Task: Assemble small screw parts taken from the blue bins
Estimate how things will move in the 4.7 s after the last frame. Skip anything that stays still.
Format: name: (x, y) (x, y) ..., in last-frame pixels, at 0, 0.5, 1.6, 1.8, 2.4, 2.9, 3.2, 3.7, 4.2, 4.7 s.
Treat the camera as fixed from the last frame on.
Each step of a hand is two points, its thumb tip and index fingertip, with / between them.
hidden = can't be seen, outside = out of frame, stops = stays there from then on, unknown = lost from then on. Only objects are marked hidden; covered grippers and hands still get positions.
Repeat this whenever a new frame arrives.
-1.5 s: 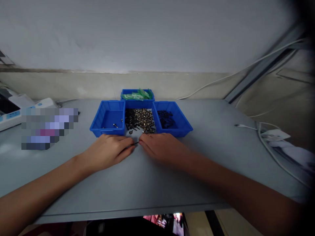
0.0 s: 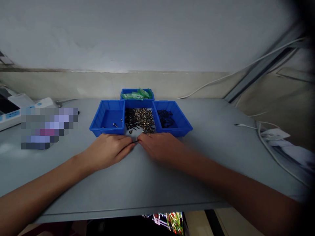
left hand: (133, 147)/(127, 150) (133, 145)/(130, 145) (132, 145)/(127, 149) stops

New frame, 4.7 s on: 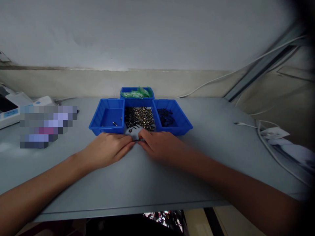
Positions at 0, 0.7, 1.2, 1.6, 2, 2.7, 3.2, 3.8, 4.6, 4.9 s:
small black screw assembly: (136, 140) (136, 141) (135, 139) (136, 140) (135, 147) (134, 145) (135, 142) stops
left hand: (133, 145)/(128, 149) (133, 145)/(127, 149) (132, 144)/(128, 146) (133, 144)/(132, 143) (129, 148)/(134, 145) (132, 147)/(131, 149) (131, 146)/(126, 149) (131, 147)/(129, 147) stops
right hand: (141, 142)/(143, 140) (141, 142)/(144, 141) (143, 140)/(145, 143) (144, 141)/(143, 144) (139, 147)/(137, 151) (137, 149)/(141, 150) (140, 143)/(145, 148) (141, 142)/(143, 145) (139, 144)/(143, 147) (140, 144)/(144, 148)

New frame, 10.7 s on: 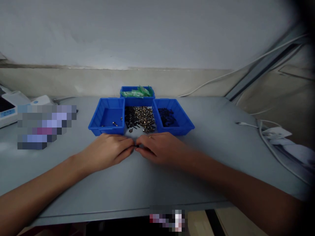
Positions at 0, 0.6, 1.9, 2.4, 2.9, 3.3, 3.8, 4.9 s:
small black screw assembly: (136, 146) (136, 142) (136, 143) (135, 143) (138, 144) (138, 142) (137, 143) (137, 139)
right hand: (140, 150)/(141, 148) (141, 145)/(145, 147) (141, 145)/(145, 146) (141, 146)/(144, 144) (143, 147)/(144, 146) (144, 144)/(145, 144) (139, 148)/(140, 146) (142, 141)/(145, 142)

